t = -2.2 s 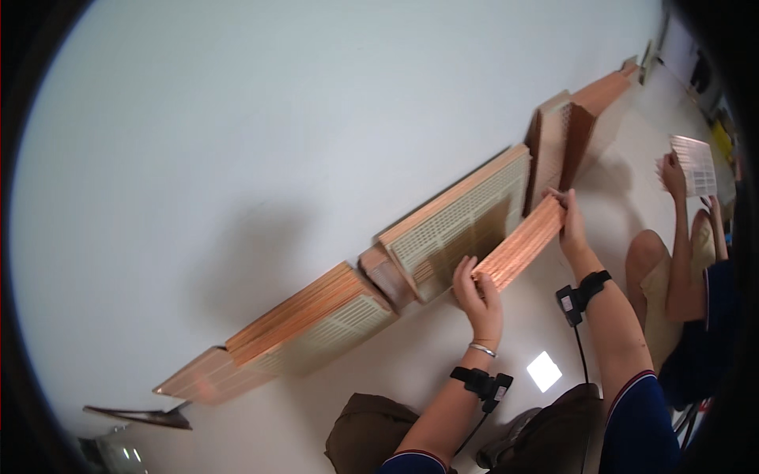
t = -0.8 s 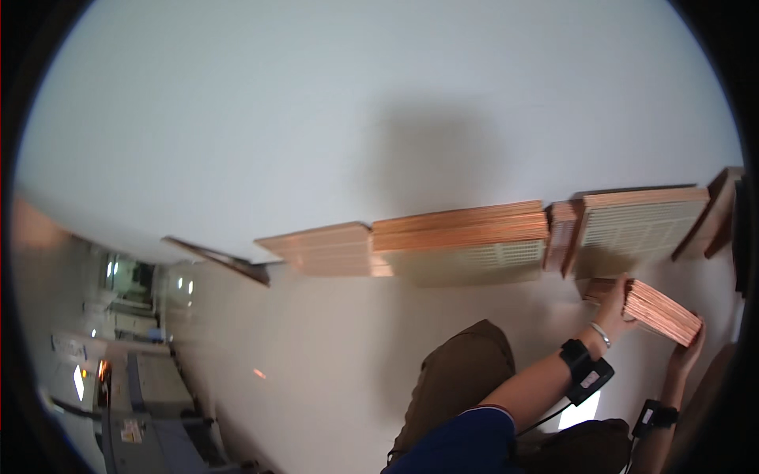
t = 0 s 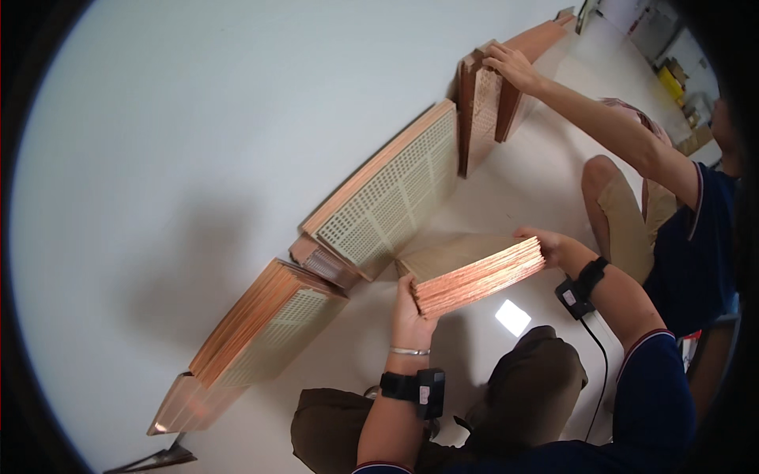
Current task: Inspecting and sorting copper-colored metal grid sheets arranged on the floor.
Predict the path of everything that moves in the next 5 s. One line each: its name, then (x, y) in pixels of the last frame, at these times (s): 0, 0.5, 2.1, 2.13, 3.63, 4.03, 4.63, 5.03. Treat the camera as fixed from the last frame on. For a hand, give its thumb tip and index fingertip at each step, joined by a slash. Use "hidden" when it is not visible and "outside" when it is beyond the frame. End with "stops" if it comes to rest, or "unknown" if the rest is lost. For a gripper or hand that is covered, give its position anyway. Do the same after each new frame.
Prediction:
stack of copper grid sheets: (474, 271) (467, 299) (552, 446) (562, 449) (726, 254) (727, 242) (723, 254) (712, 266)
left hand: (408, 274)/(422, 269) (427, 322)/(426, 315) (492, 427)/(484, 450) (508, 421)/(497, 446) (709, 226)/(710, 245) (722, 213)/(722, 230) (715, 252)/(712, 270) (707, 280)/(705, 295)
right hand: (514, 230)/(506, 249) (508, 275)/(501, 292) (606, 449)/outside (612, 451)/outside unknown

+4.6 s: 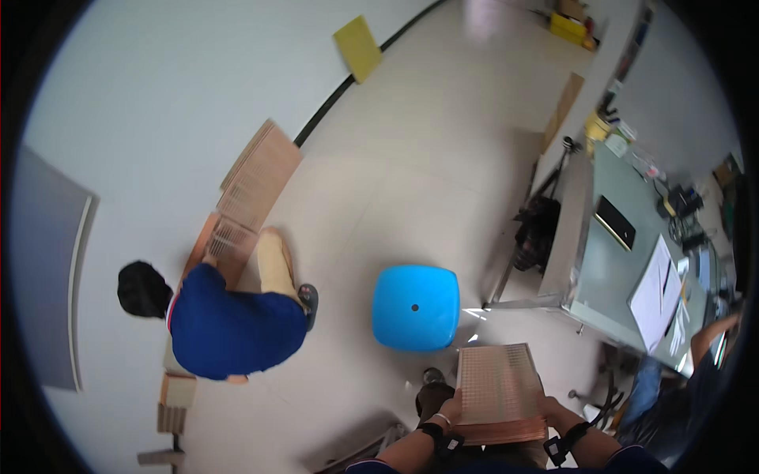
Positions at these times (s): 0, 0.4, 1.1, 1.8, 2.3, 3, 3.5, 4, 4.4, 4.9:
stack of copper grid sheets: (499, 391) (496, 388) (493, 388) (479, 383) stops
blue plastic stool: (416, 308) (416, 308) (416, 308) (416, 308) (416, 308) (418, 312) (420, 346) stops
left hand: (457, 390)/(463, 404) (462, 409)/(472, 419) (466, 407)/(481, 409) (451, 400)/(462, 399) (456, 403)/(447, 401) stops
right hand: (536, 385)/(531, 399) (525, 368)/(528, 381) (507, 367)/(516, 373) (498, 363)/(501, 367) (487, 355)/(487, 357) (454, 312)/(447, 305) (442, 364)/(436, 358) (478, 376)/(473, 368) (477, 377)/(471, 368) (475, 372)/(471, 362)

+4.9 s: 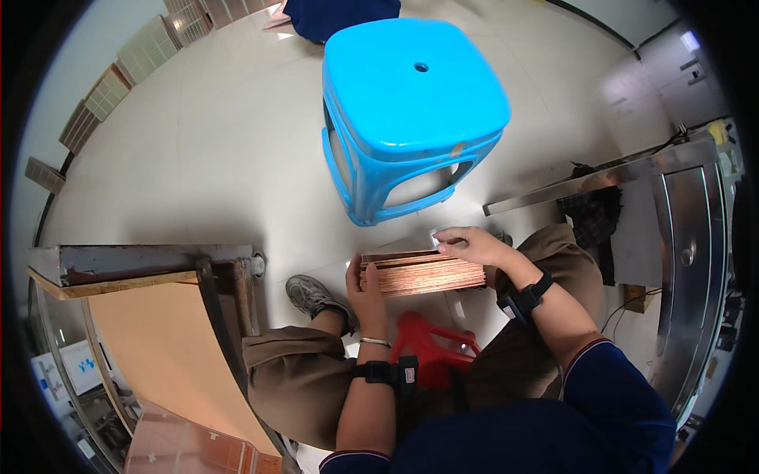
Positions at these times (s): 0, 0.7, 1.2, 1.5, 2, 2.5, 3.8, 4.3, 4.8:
right hand: (440, 250)/(439, 237) (437, 252)/(436, 233) (436, 251)/(435, 232) (436, 250)/(434, 234) (436, 257)/(433, 238) (435, 255)/(433, 235) (434, 268)/(427, 256) (432, 267)/(426, 257) (429, 265)/(417, 255)

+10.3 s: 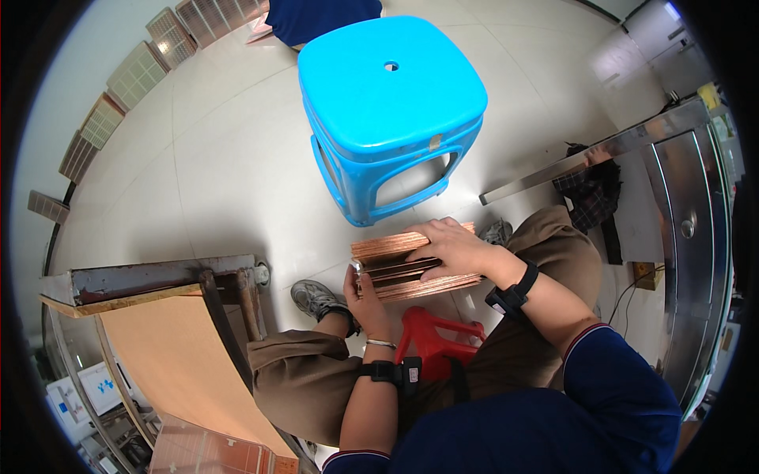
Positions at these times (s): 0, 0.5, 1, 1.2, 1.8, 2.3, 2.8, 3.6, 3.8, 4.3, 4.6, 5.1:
right hand: (427, 277)/(415, 259) (427, 276)/(415, 259) (424, 269)/(412, 258) (422, 268)/(409, 259) (426, 275)/(413, 263) (429, 278)/(413, 262) (425, 270)/(409, 261) (430, 286)/(414, 267) (429, 285)/(414, 266) (431, 286)/(411, 271) (434, 293)/(415, 275) (431, 287)/(415, 271)

